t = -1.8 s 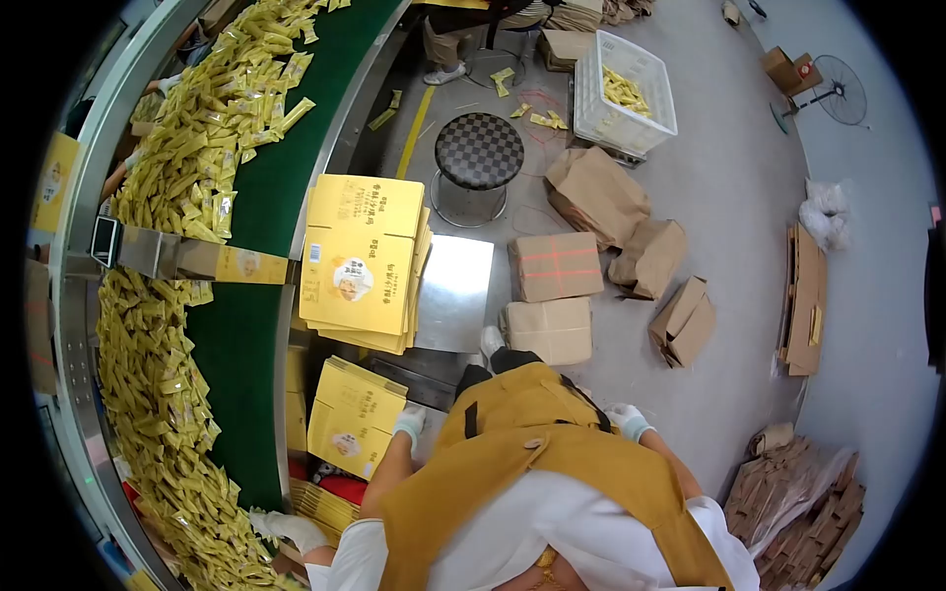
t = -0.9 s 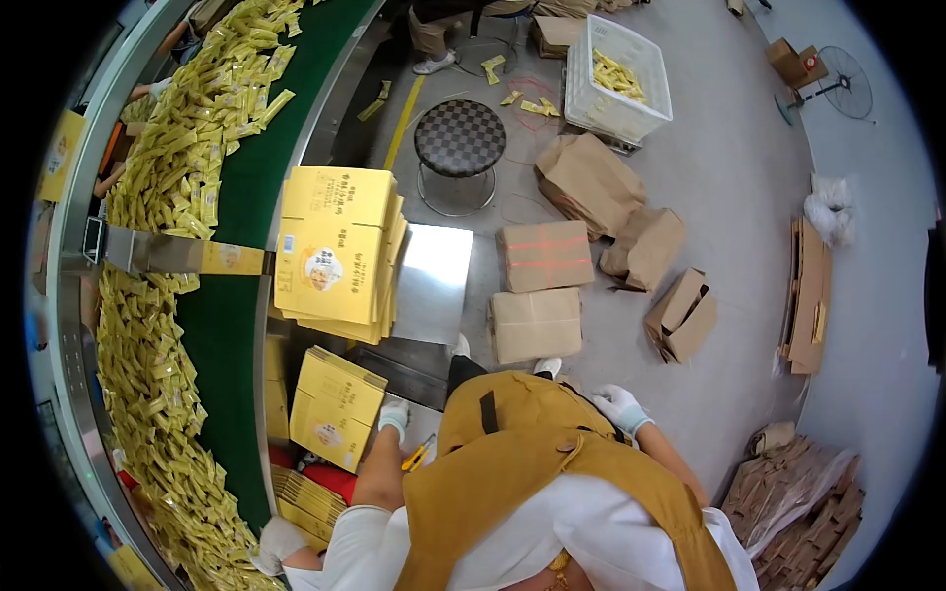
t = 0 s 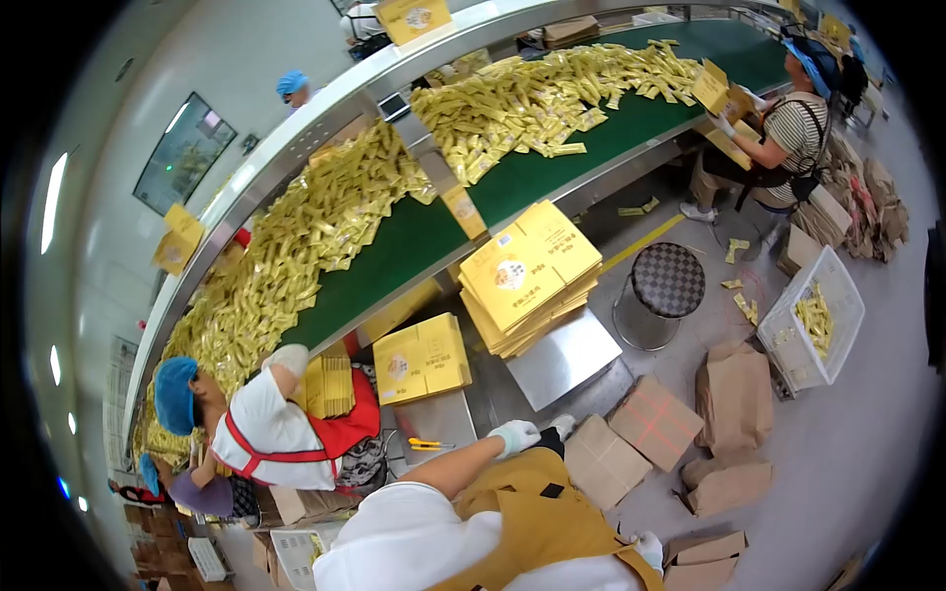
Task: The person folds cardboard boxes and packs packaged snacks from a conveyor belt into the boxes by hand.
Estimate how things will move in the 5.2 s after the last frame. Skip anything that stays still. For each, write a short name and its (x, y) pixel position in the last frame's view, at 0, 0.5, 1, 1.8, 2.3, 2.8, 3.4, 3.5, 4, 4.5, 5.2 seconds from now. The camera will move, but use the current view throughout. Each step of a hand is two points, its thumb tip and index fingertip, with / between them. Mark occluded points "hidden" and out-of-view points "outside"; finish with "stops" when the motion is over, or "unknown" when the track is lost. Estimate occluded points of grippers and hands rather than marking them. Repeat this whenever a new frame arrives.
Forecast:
left hand: (539, 438)/(536, 436) (509, 362)/(508, 367) (554, 298)/(544, 279) (597, 260)/(556, 264) (595, 268)/(556, 272) (601, 269)/(557, 268) (575, 266)/(548, 282) (578, 272)/(548, 289) unknown
right hand: (633, 529)/(639, 531) (701, 472)/(702, 473) (785, 328)/(781, 330) (783, 296)/(786, 300) (752, 265)/(755, 270) (670, 202)/(673, 209) (644, 169)/(646, 175) (633, 155)/(635, 163) (660, 159)/(662, 165) (627, 141)/(632, 148) (628, 134)/(635, 141)

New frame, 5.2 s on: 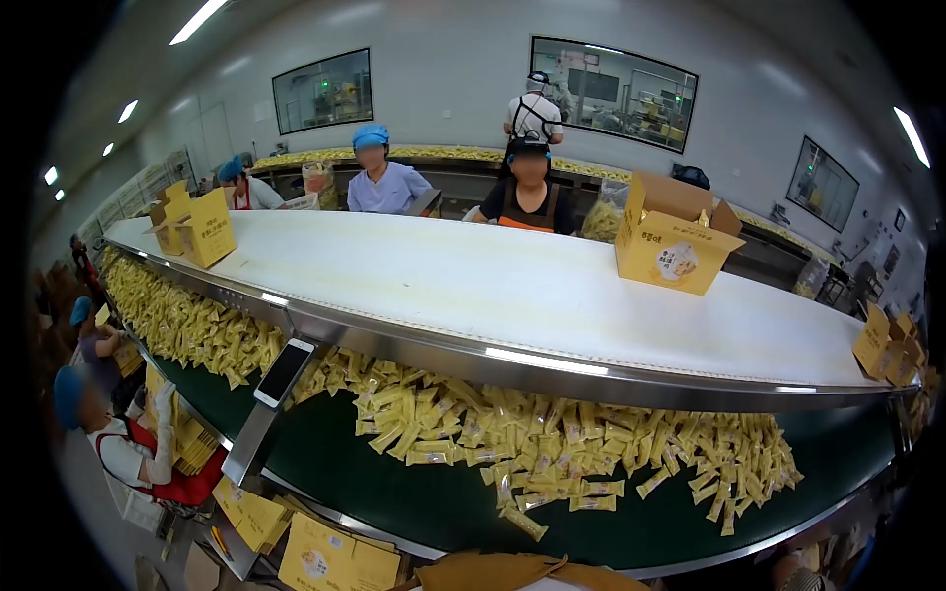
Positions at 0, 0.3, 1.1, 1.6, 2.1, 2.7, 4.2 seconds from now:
right hand: (585, 567)/(589, 570) (592, 569)/(595, 572) (598, 571)/(600, 573) (589, 568)/(590, 569) (542, 562)/(547, 562) (541, 561)/(543, 560) (485, 580)/(486, 585)

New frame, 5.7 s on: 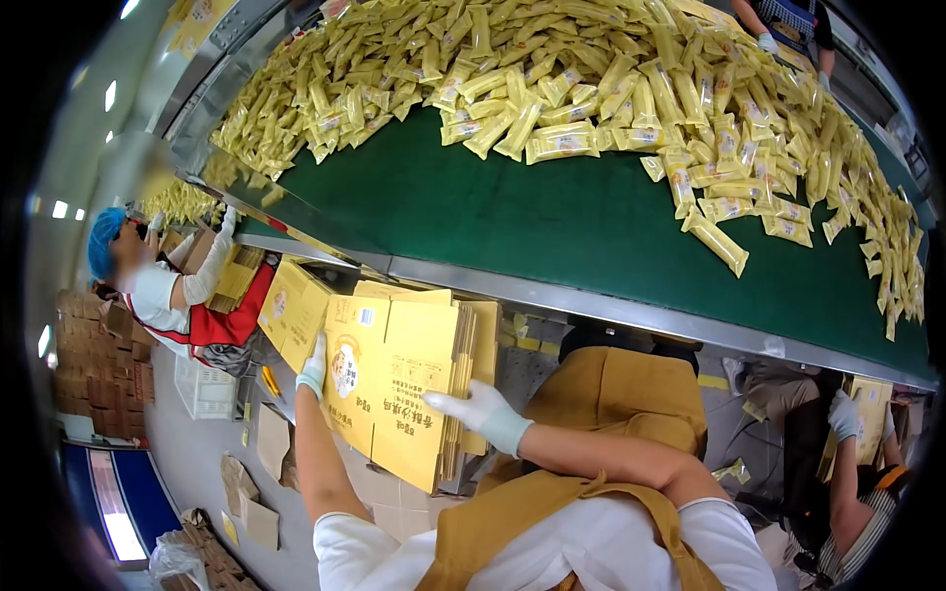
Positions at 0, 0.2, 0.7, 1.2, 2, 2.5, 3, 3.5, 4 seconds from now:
stack of flat yellow cartons: (392, 384) (389, 378) (444, 348) (654, 237) (678, 329) (628, 424) (621, 410) (620, 403) (618, 400)
yellow cardboard box: (387, 384) (385, 378) (438, 350) (641, 261) (660, 345) (624, 412) (617, 402) stops
left hand: (320, 332)/(336, 341) (316, 340)/(327, 345) (320, 335)/(350, 326) (502, 238)/(501, 211) (547, 324)/(541, 279) (562, 374)/(553, 384) (556, 366)/(543, 380) (564, 327)/(552, 328) (570, 322)/(553, 317)
right hand: (426, 398)/(436, 394) (423, 393)/(427, 380) (531, 373)/(518, 335) (755, 294)/(764, 247) (775, 366)/(773, 331) (723, 393)/(695, 398) (710, 382)/(683, 393) (708, 368)/(695, 379) (701, 353)/(695, 350)

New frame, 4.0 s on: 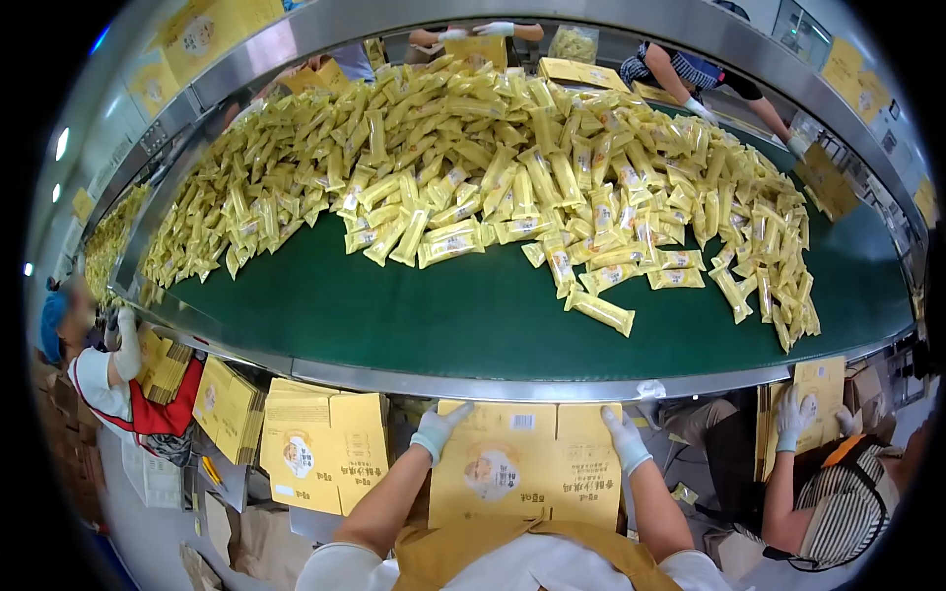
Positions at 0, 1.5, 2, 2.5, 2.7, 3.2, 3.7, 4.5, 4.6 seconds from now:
stack of flat yellow cartons: (526, 467) (511, 450) stops
yellow cardboard box: (526, 467) (518, 459) (518, 459) (512, 465) (510, 483) (537, 489) (515, 502) (497, 481) (491, 481)
left hand: (470, 406)/(457, 402) (475, 249)/(452, 220) (430, 397)/(417, 394) (442, 418)/(422, 403) (384, 457)/(419, 449) (436, 565)/(470, 565) (421, 569)/(419, 545) (491, 537)/(504, 459) (488, 539)/(506, 452)
right hand: (603, 411)/(600, 408) (520, 247)/(541, 228) (627, 374)/(633, 389) (598, 426)/(607, 412) (641, 463)/(634, 435) (680, 470)/(673, 436) (599, 491)/(602, 463) (525, 490)/(591, 418) (521, 487)/(578, 416)

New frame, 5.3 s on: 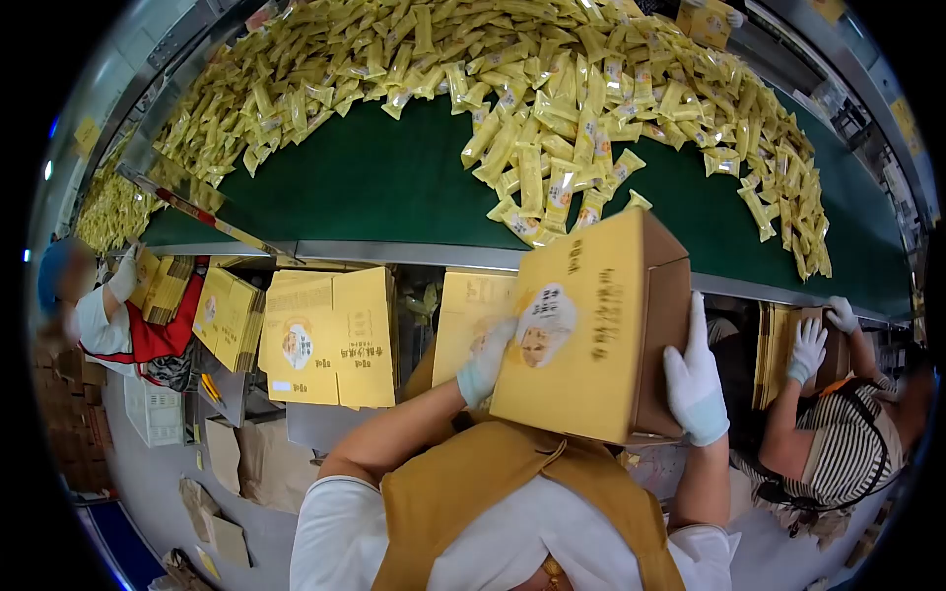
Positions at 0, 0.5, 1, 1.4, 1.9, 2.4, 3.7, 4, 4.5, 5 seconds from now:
yellow cardboard box: (588, 328) (550, 339) (510, 319) stops
bunch of yellow snack packets: hidden hidden hidden hidden (598, 211) (609, 184) (603, 217) (543, 167) (512, 203) (547, 205)
bunch of yellow snack packets: hidden hidden hidden hidden (445, 186) (506, 173) (463, 200) (462, 208) (460, 139) (459, 191)
left hand: (514, 319)/(548, 319) (504, 318)/(484, 322) (498, 241)/(492, 204) (526, 202)/(525, 166) (436, 210)/(435, 164) (498, 188)/(490, 166) (469, 230)/(454, 173) (461, 232)/(448, 175) (463, 171)/(448, 126) (458, 224)/(444, 155)
right hand: (673, 347)/(704, 289) (599, 355)/(634, 297) (611, 261)/(629, 234) (550, 200)/(574, 150) (594, 237)/(600, 193) (609, 202)/(623, 186) (600, 247)/(625, 188) (528, 194)/(556, 156) (520, 233)/(528, 191) (546, 235)/(569, 173)

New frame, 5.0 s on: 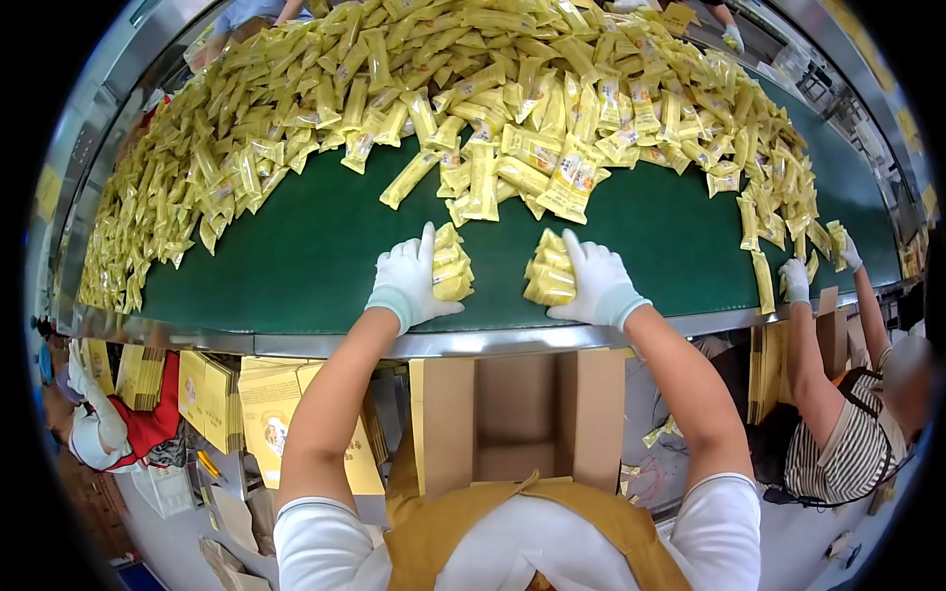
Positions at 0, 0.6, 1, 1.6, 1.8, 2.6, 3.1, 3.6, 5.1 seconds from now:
bunch of yellow snack packets: (553, 270) (513, 439) (503, 454) (491, 469) (486, 464) (485, 443) stops
bunch of yellow snack packets: (449, 264) (384, 325) (541, 420) (521, 389) (519, 389) (485, 390) stops
bunch of yellow snack packets: hidden hidden hidden hidden hidden hidden (584, 254) (629, 246) (550, 296)
bunch of yellow snack packets: hidden hidden hidden hidden hidden hidden (423, 271) (450, 273) (434, 281)
left hand: (454, 308)/(425, 225) (286, 297)/(401, 252) (533, 435)/(544, 381) (519, 405)/(530, 353) (510, 423)/(523, 366) (494, 226)/(486, 175) (414, 291)/(410, 246) (443, 297)/(443, 260) (434, 320)/(424, 246)
right hand: (557, 311)/(576, 231) (521, 442)/(491, 402) (508, 471)/(498, 450) (498, 484)/(498, 447) (502, 489)/(490, 450) (518, 191)/(542, 161) (569, 275)/(610, 226) (620, 254)/(637, 251) (557, 331)/(567, 258)

